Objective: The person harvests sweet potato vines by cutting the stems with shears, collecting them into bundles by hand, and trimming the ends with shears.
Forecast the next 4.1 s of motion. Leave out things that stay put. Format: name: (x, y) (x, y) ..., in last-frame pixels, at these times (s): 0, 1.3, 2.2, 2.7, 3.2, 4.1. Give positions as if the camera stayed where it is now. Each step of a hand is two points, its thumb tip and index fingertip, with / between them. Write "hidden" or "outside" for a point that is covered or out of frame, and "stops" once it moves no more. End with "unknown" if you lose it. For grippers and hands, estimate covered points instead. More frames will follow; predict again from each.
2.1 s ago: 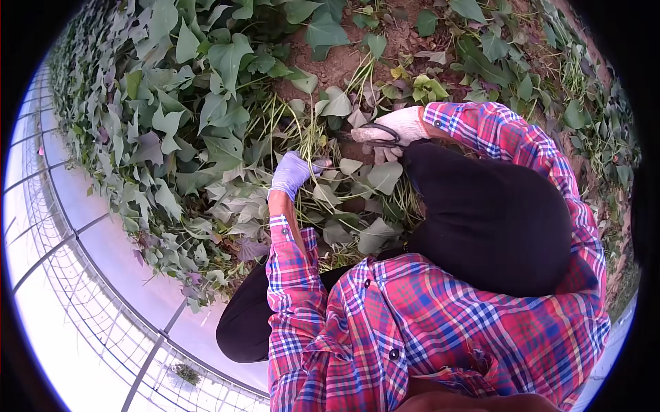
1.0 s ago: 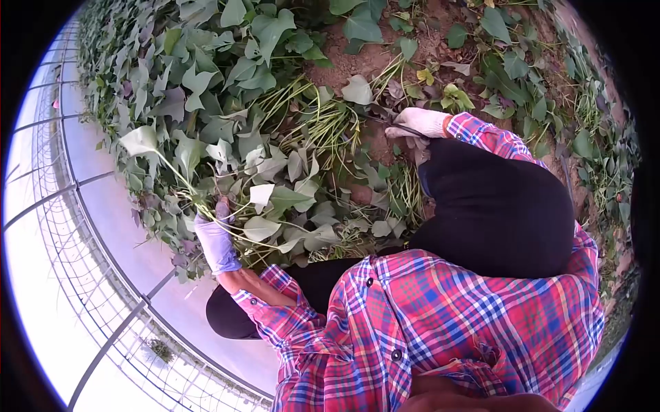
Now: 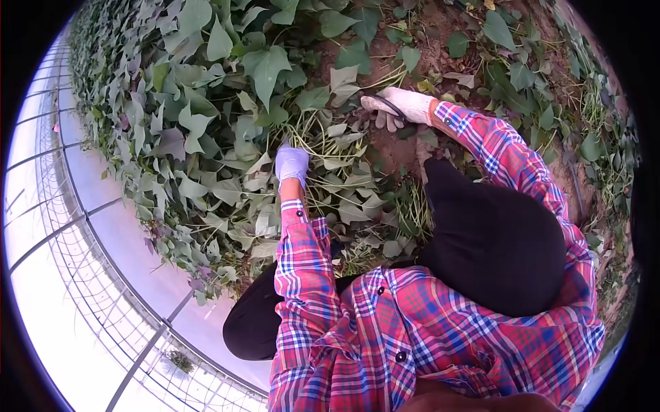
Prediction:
black metal shears: (377, 100) (376, 107) (418, 161) (547, 257) (597, 170) (554, 77)
large bundle of sweet potato vines: (315, 170) (195, 364) (275, 313) (286, 216) (337, 130) (453, 40)
left hand: (298, 147)/(294, 146) (182, 298)/(183, 280) (242, 301)/(239, 287) (257, 244)/(255, 233) (311, 108)/(298, 98) (479, 16)/(475, 19)
right hand: (362, 102)/(372, 116) (375, 124)/(369, 110) (442, 200)/(396, 137) (525, 282)/(529, 257) (593, 170)/(582, 166) (554, 79)/(547, 82)

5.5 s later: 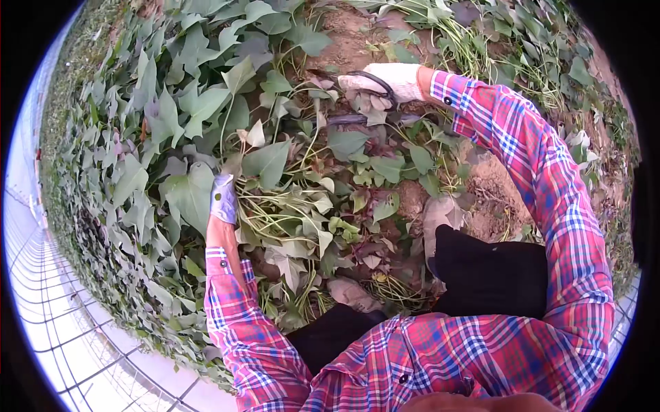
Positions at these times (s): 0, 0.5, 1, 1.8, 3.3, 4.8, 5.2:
black metal shears: (356, 78) (344, 123) (348, 135) (232, 144) (241, 112) (229, 126) (248, 159)
large bundle of sweet potato vines: (273, 206) (183, 252) (271, 170) (230, 215) (244, 192) (241, 195) (242, 228)
left hand: (231, 167)/(230, 159) (204, 307)/(204, 293) (224, 141)/(223, 137) (206, 204)/(196, 196) (215, 166)/(209, 158) (222, 154)/(223, 161) (250, 236)/(242, 224)
right hand: (341, 81)/(356, 104) (338, 126)/(357, 120) (345, 141)/(356, 136) (223, 155)/(239, 156) (234, 118)/(238, 127) (223, 137)/(225, 136) (248, 167)/(259, 172)

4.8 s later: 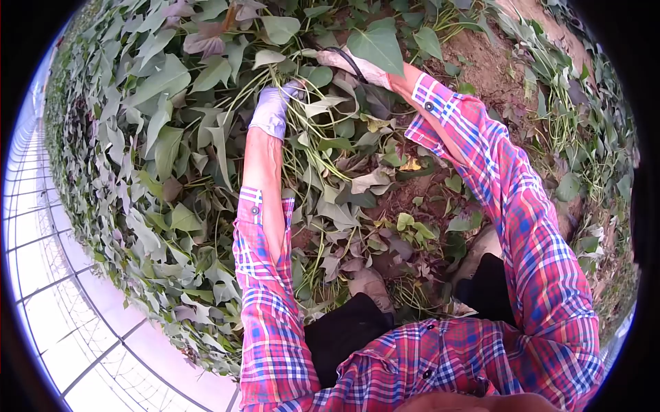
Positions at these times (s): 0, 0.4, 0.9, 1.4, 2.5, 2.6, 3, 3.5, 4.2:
black metal shears: (335, 54) (370, 106) (454, 194) (470, 296) (490, 179) (497, 138) (455, 105) (438, 103) (473, 113)
large bundle of sweet potato vines: (304, 139) (308, 184) (385, 243) (387, 301) (392, 263) (381, 243) (380, 146) (369, 144) (369, 147)
left hand: (305, 81)/(299, 89) (320, 199)/(306, 177) (391, 279)/(381, 268) (409, 322)/(391, 320) (397, 248)/(386, 223) (390, 213)/(383, 181) (396, 93)/(380, 79) (390, 93)/(374, 69) (390, 90)/(370, 66)
right hand: (324, 62)/(319, 62) (373, 117)/(369, 127) (446, 191)/(434, 191) (451, 337)/(463, 278) (485, 177)/(470, 199) (494, 123)/(468, 146) (462, 92)/(435, 112) (449, 132)/(430, 102) (477, 125)/(460, 98)

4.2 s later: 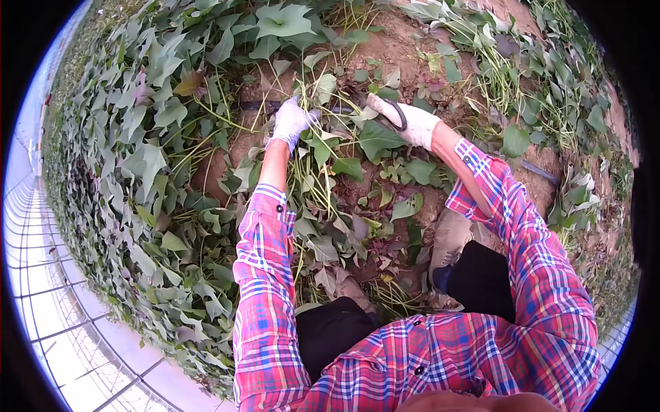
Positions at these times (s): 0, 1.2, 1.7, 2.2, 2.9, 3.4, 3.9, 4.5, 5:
black metal shears: (378, 105) (454, 195) stops
large bundle of sweet potato vines: (315, 165) (279, 184) (317, 279) (276, 304) (444, 265) (582, 211) (593, 267) (606, 270) (585, 251)
left hand: (317, 112)/(301, 96) (310, 375)/(264, 330) unknown
right hand: (378, 113)/(367, 97) (479, 223)/(481, 195) unknown

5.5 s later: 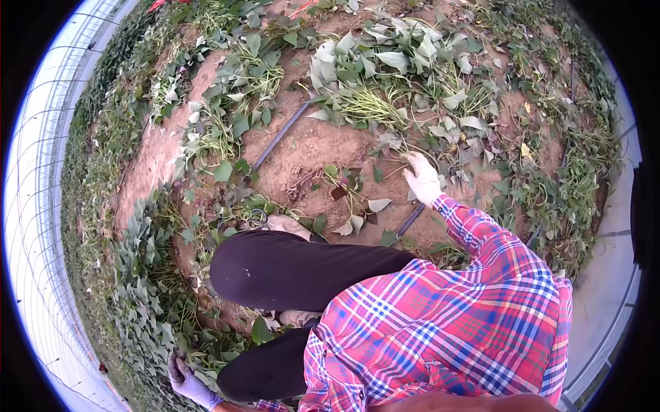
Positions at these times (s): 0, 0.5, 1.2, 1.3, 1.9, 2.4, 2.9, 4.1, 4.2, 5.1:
black metal shears: (251, 219) (251, 219) (249, 226) (247, 219) (198, 250) (210, 323) (247, 330) (257, 335) (253, 339) (247, 339)
small bundle of sweet potato vines: hidden hidden hidden hidden (275, 377) (275, 377) (275, 377) (287, 369) stops
left hand: (178, 360)/(171, 352) (230, 394)/(226, 389) (312, 343)/(313, 343) (319, 348)/(320, 348) (290, 350)/(277, 350) (295, 368)/(282, 367) (282, 349)/(279, 347) (274, 343)/(269, 344) (273, 347)/(268, 350) (263, 343)/(266, 346)
right hand: (407, 169)/(405, 153) (256, 190)/(243, 183) (254, 231)/(236, 229) (253, 224)/(235, 221) (197, 264)/(188, 263) (210, 335)/(209, 328) (242, 341)/(251, 338) (250, 343)/(254, 338) (248, 348)/(251, 343) (244, 350)/(249, 338)

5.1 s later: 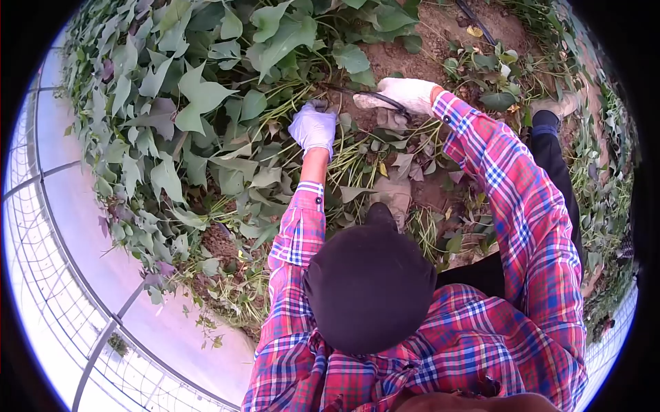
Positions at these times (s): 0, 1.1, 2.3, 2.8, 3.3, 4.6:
black metal shears: (366, 96) (345, 94) (422, 124) (392, 144) (354, 71) (343, 113)
small bundle of sweet potato vines: (280, 139) (280, 138) (231, 179) (215, 257) (269, 163) (258, 134)
left hand: (336, 108)/(325, 106) (337, 112)/(322, 107) (197, 210)/(195, 204) (185, 285)/(175, 269) (317, 144)/(318, 133) (287, 103)/(276, 101)
right hand: (358, 102)/(378, 112) (344, 97)/(357, 81) (413, 134)/(421, 127) (387, 151)/(395, 144) (340, 73)/(355, 77) (332, 102)/(345, 130)

